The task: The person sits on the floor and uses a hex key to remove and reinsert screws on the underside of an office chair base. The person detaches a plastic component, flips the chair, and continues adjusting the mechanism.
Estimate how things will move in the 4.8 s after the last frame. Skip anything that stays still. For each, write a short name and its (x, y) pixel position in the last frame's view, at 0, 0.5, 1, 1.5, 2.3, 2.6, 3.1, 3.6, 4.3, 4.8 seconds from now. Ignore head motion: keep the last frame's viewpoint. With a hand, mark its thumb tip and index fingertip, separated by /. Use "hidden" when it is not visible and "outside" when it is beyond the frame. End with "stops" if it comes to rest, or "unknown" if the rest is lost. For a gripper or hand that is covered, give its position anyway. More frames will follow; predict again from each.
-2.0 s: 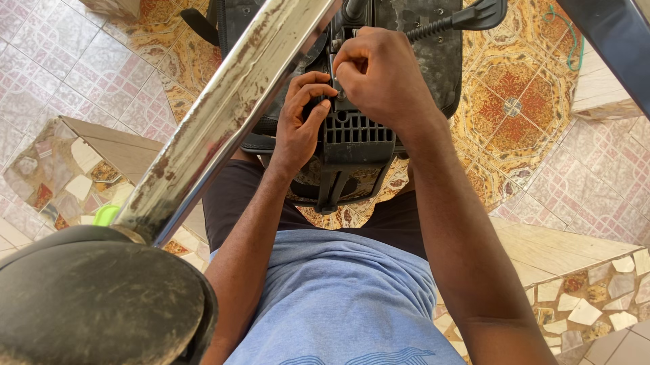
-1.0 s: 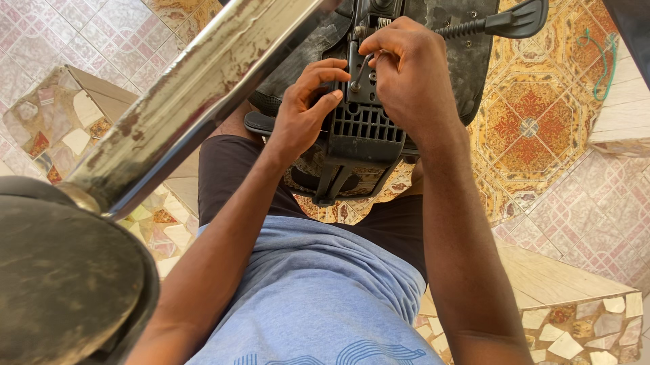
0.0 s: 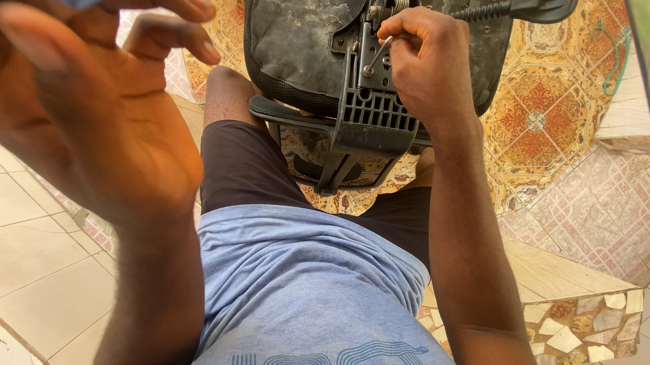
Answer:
metal hex key: (380, 53) (378, 54) hidden hidden (386, 35) (400, 21) (382, 37) (385, 37) (389, 17) (386, 39)
dark socket-head screw: (368, 71) (368, 71) hidden hidden (380, 55) hidden hidden hidden (377, 62) (377, 60)
chrome wheeled chair base: (71, 5) outside outside stops
left hand: (11, 110)/(84, 23) (264, 55)/(259, 30) (369, 71)/(371, 55) (365, 71)/(372, 59) (366, 72)/(376, 60) (371, 70)/(376, 60) (365, 73)/(376, 57) (366, 68)/(373, 58) (355, 68)/(370, 46) (351, 69)/(367, 50)
right hand: (401, 33)/(383, 33) (389, 39)/(379, 31) (384, 18)/(396, 33) (371, 23)/(364, 24) (393, 34)/(384, 33) (399, 29)/(391, 10) (382, 40)/(374, 48) (392, 36)/(388, 36) (398, 29)/outside (403, 18)/(387, 41)

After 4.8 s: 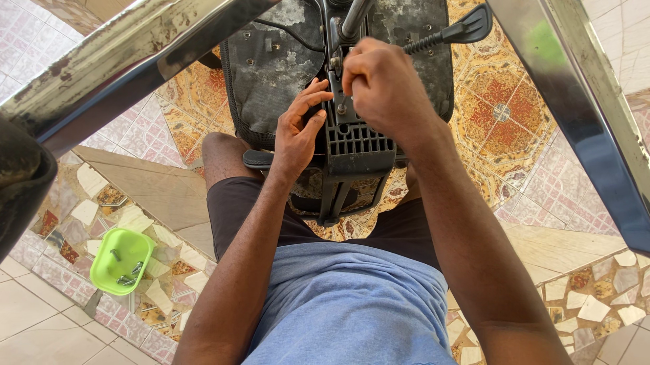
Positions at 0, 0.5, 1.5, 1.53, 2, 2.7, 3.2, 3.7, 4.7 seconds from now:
metal hex key: (345, 91) (349, 88) (342, 91) (340, 87) (349, 92) (347, 94) (343, 74) (351, 85) (348, 94)
left hand: (323, 115)/(333, 98) (324, 113)/(335, 101) (330, 117)/(337, 104) (332, 119)/(337, 104) (339, 122)/(339, 104) (337, 123)/(338, 104) (336, 122)/(336, 104) (338, 122)/(338, 104) (331, 119)/(335, 107)
right hand: (355, 72)/(346, 92) (367, 78)/(347, 77) (346, 73)/(332, 78) (348, 76)/(333, 82) (360, 96)/(348, 87) (348, 81)/(345, 81) (353, 76)/(336, 66) (350, 83)/(342, 66) (349, 76)/(349, 77)

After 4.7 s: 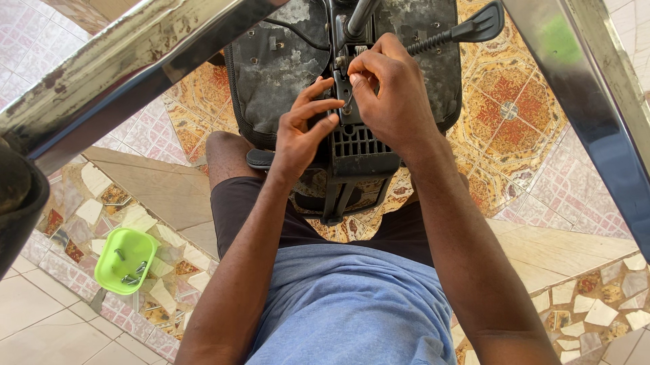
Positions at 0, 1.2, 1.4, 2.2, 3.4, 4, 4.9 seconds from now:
metal hex key: (351, 93) (348, 85) (355, 81) (346, 74) (382, 123) (384, 123) (376, 112)
left hand: (334, 119)/(338, 107) (346, 116)/(344, 102) (343, 116)/(345, 101) (349, 117)/(348, 100) (350, 114)/(349, 107) (352, 116)/(348, 108) (352, 120)/(347, 101)
right hand: (353, 75)/(352, 76) (349, 84)/(349, 87) (350, 81)/(355, 66) (353, 81)/(343, 59) (400, 115)/(398, 105) (402, 116)/(399, 106) (396, 109)/(391, 105)

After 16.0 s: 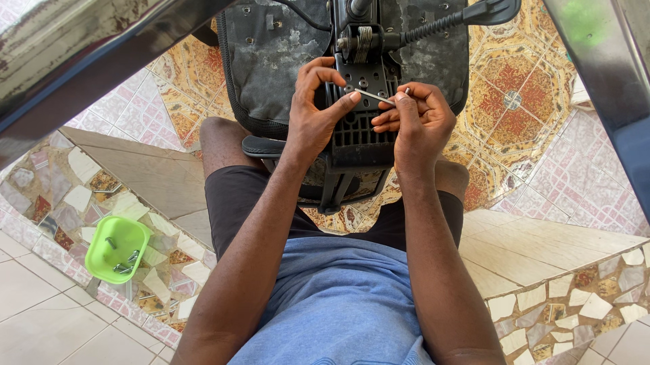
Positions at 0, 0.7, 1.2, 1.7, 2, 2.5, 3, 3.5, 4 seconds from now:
metal hex key: (379, 97) (378, 99) (379, 98) (380, 99) (380, 98) (350, 117) (183, 253) (105, 296) (124, 275)
dark socket-head screw: (348, 88) (346, 81) (351, 83) (320, 81) (313, 102) (266, 166) (150, 254) (77, 297) (88, 284)
left hand: (359, 97)/(346, 84) (355, 99)/(340, 79) (350, 92)/(349, 81) (323, 90)/(320, 76) (319, 106)/(320, 80) (253, 164)/(264, 146) (130, 256)/(142, 239) (65, 300)/(64, 289) (71, 284)/(76, 276)
right hand: (403, 95)/(399, 90) (403, 95)/(398, 90) (403, 95)/(399, 90) (403, 95)/(399, 91) (402, 95)/(398, 91) (373, 105)/(366, 101) (172, 228)/(168, 228) (90, 281)/(93, 279) (112, 262)/(115, 261)

